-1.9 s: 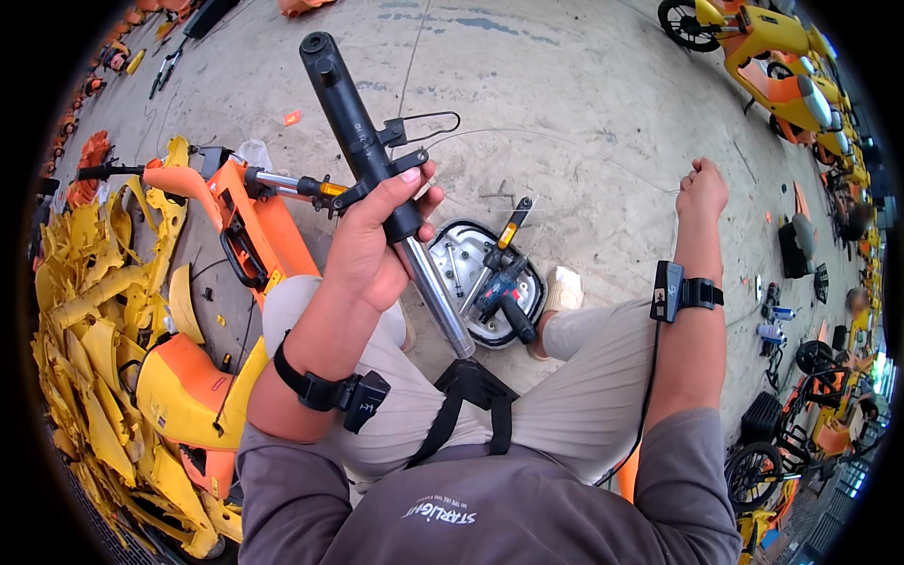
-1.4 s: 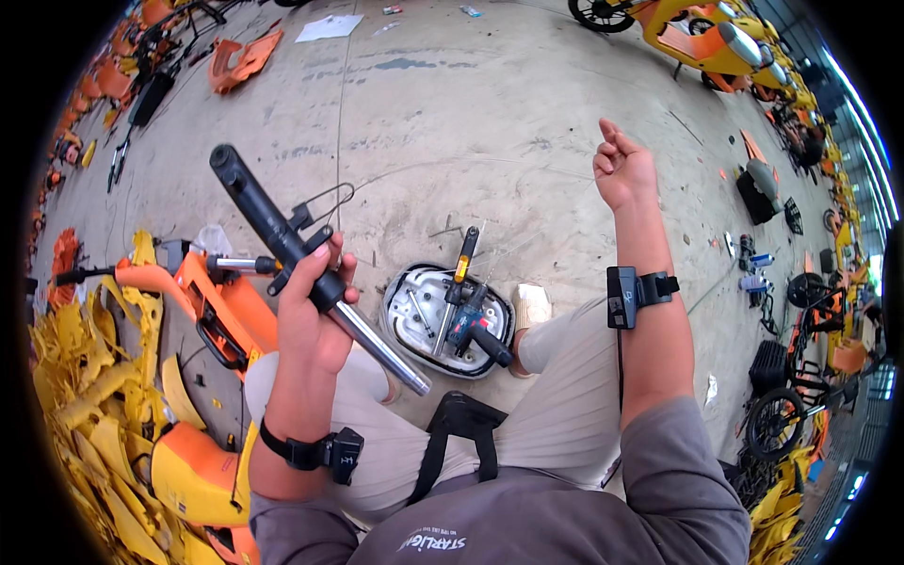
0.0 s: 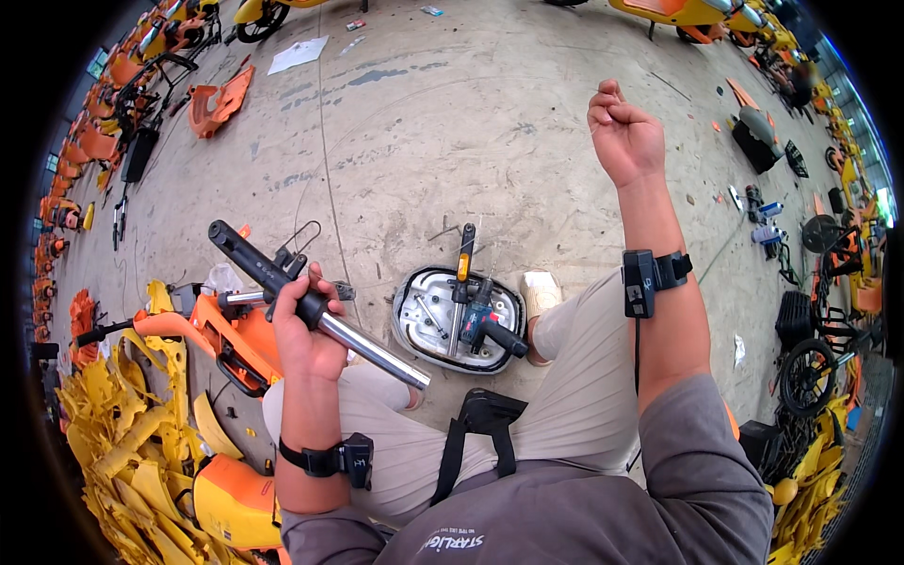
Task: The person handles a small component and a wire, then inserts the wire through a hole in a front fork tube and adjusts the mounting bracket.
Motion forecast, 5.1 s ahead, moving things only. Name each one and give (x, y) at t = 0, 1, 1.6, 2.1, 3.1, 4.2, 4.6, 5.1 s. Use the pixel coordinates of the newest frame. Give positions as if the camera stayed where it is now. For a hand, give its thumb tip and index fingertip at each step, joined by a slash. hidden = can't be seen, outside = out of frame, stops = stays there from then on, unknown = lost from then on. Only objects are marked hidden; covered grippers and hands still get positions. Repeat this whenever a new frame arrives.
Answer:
black and chrome fork tube with wire guide bracket: (304, 301) (330, 301) (360, 299) (414, 299) (456, 328) (466, 278) (484, 286) (481, 294)
thin metal wire: (473, 113) (450, 64) (538, 171) (600, 207) (509, 202) (501, 205) (499, 205) (510, 176)
left hand: (303, 277)/(310, 266) (341, 270)/(353, 264) (360, 269)/(365, 270) (405, 282)/(406, 288) (459, 330)/(455, 330) (462, 297)/(456, 282) (475, 303)/(467, 287) (474, 312)/(466, 299)
right hand: (613, 108)/(612, 83) (630, 91)/(623, 76) (659, 100)/(656, 90) (695, 100)/(683, 63) (499, 105)/(474, 90) (461, 146)/(480, 167) (483, 138)/(475, 127) (512, 95)/(501, 90)

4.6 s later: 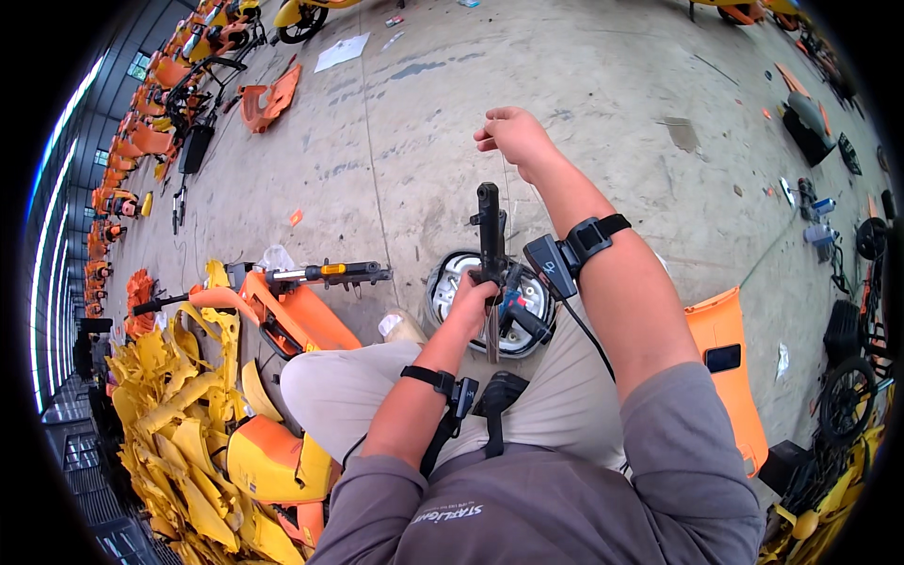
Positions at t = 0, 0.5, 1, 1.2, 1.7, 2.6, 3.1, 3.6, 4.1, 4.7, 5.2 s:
black and chrome fork tube with wire guide bracket: (492, 268) (491, 276) (486, 281) (485, 282) (473, 282) (476, 276) stops
thin metal wire: (511, 191) (516, 161) (514, 150) (511, 153) (493, 156) (403, 225) (415, 211) (434, 182) (448, 176) (441, 221) (441, 226)
left hand: (495, 286)/(489, 270) (495, 295)/(490, 282) (489, 299)/(485, 286) (489, 298)/(484, 286) (480, 287)/(481, 285) (493, 275)/(485, 270) (427, 254)/(425, 245) (256, 291)/(261, 256) (390, 219)/(404, 210) (456, 247)/(461, 240) (464, 256)/(464, 247)
right hand: (489, 126)/(486, 116) (509, 83)/(501, 78) (513, 69)/(505, 63) (510, 68)/(498, 67) (492, 65)/(474, 70) (382, 208)/(357, 218) (388, 197)/(377, 203) (406, 163)/(393, 171) (429, 154)/(413, 163) (403, 205)/(393, 215) (401, 194)/(391, 202)

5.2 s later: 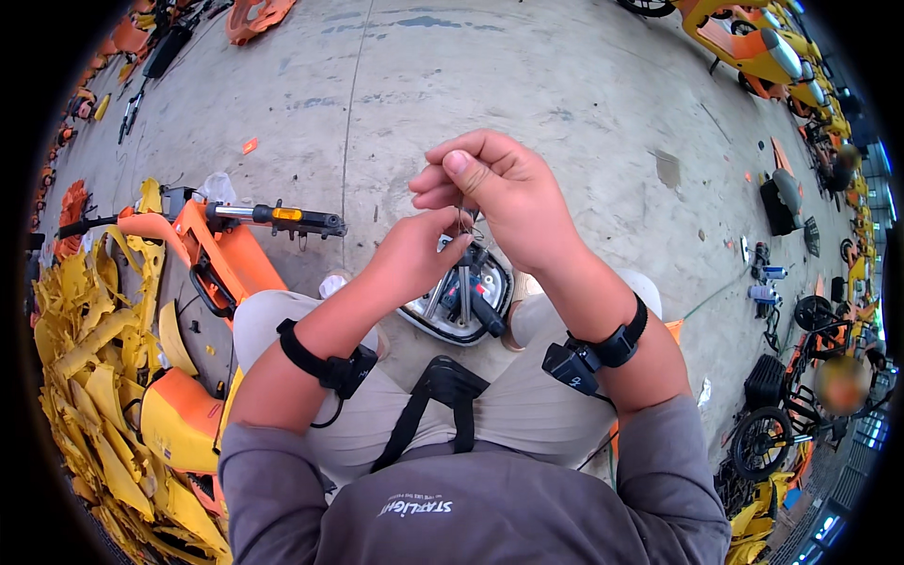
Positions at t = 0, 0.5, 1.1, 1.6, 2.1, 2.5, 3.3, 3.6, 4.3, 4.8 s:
thin metal wire: (465, 202) (482, 204) (458, 199) (429, 197) (435, 196) (452, 179) (497, 205) (442, 204) (471, 178) (407, 188)
left hand: (469, 239)/(467, 227) (477, 224)/(476, 221) (453, 211)/(462, 209) (443, 214)/(452, 209) (443, 210)/(443, 196) (421, 204)/(424, 196) (443, 227)/(448, 221) (404, 222)/(409, 218) (416, 192)/(423, 198) (392, 177)/(405, 181)
right hand: (453, 154)/(431, 159) (474, 147)/(453, 149) (465, 181)/(450, 160) (442, 209)/(437, 199) (447, 207)/(442, 194) (490, 171)/(491, 169) (525, 144)/(522, 143) (469, 177)/(470, 184) (515, 103)/(509, 107) (478, 134)/(484, 140)

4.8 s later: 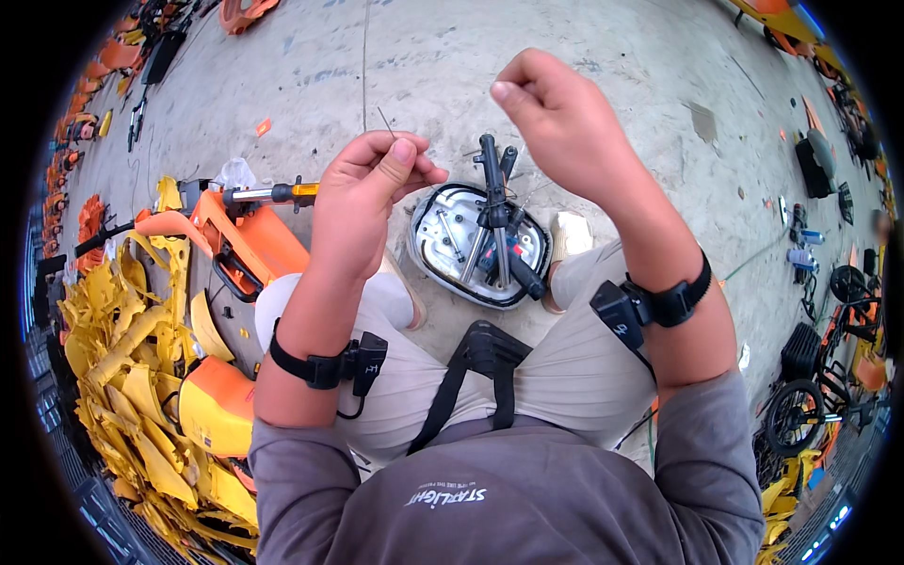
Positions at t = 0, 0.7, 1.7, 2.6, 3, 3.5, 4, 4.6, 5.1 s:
thin metal wire: (424, 153) (504, 189) (476, 150) (467, 178) (438, 178) (415, 166) (430, 173) (452, 185) (446, 169)
left hand: (405, 142)/(421, 144) (496, 211)/(504, 208) (448, 166)/(462, 167) (452, 185)/(453, 174) (421, 189)/(427, 185) (408, 177)/(415, 174) (412, 171)/(419, 167) (433, 190)/(441, 192) (437, 176)/(451, 196)
right hand: (497, 85)/(505, 92) (512, 39)/(452, 75) (501, 124)/(501, 140) (488, 170)/(482, 165) (463, 173)/(462, 175) (434, 181)/(436, 169) (437, 171)/(435, 161) (463, 180)/(473, 181) (454, 171)/(460, 186)

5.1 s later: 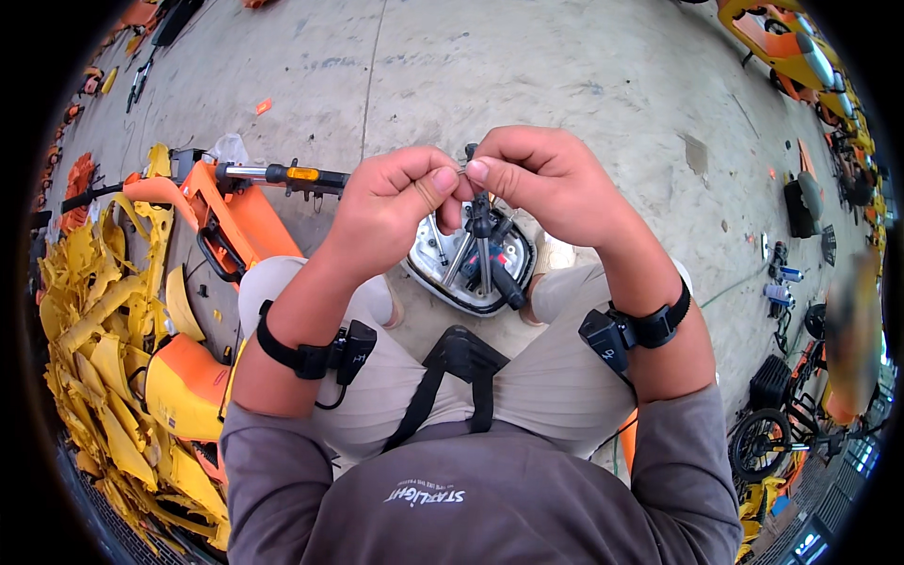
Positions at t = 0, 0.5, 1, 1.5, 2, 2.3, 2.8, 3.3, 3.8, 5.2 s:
black and chrome fork tube with wire guide bracket: (480, 223) (453, 245) (452, 234) (451, 228) stops
thin metal wire: (462, 169) (439, 190) (432, 169) (445, 167) (453, 181) (450, 171) (447, 166) (458, 157) (447, 168) (453, 174)
left hand: (452, 175)/(462, 196) (423, 192)/(439, 210) (421, 171)/(432, 188) (434, 174)/(441, 187) (442, 187)/(439, 195) (438, 179)/(440, 187) (436, 175)/(442, 179) (426, 163)/(432, 159) (396, 146)/(406, 139) (433, 183)/(433, 174)
right hand: (471, 173)/(473, 188) (452, 195)/(455, 207) (438, 169)/(443, 185) (450, 169)/(455, 181) (461, 181)/(467, 184) (460, 174)/(463, 181) (457, 168)/(457, 170) (489, 147)/(486, 147) (494, 143)/(496, 146) (475, 177)/(473, 172)

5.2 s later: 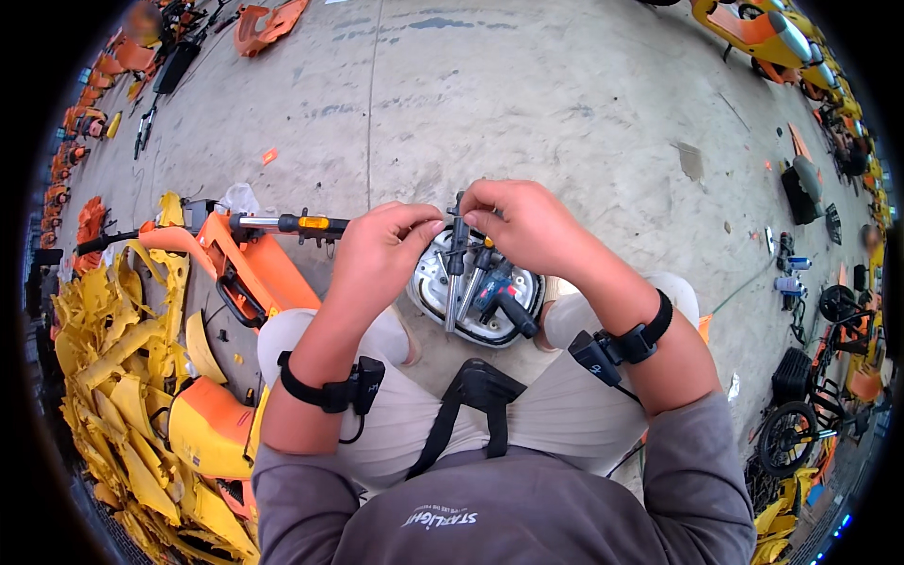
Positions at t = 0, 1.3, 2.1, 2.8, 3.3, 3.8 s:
left hand: (435, 227)/(435, 218) (440, 239)/(446, 223) (438, 243)/(446, 226) (437, 244)/(445, 230) stops

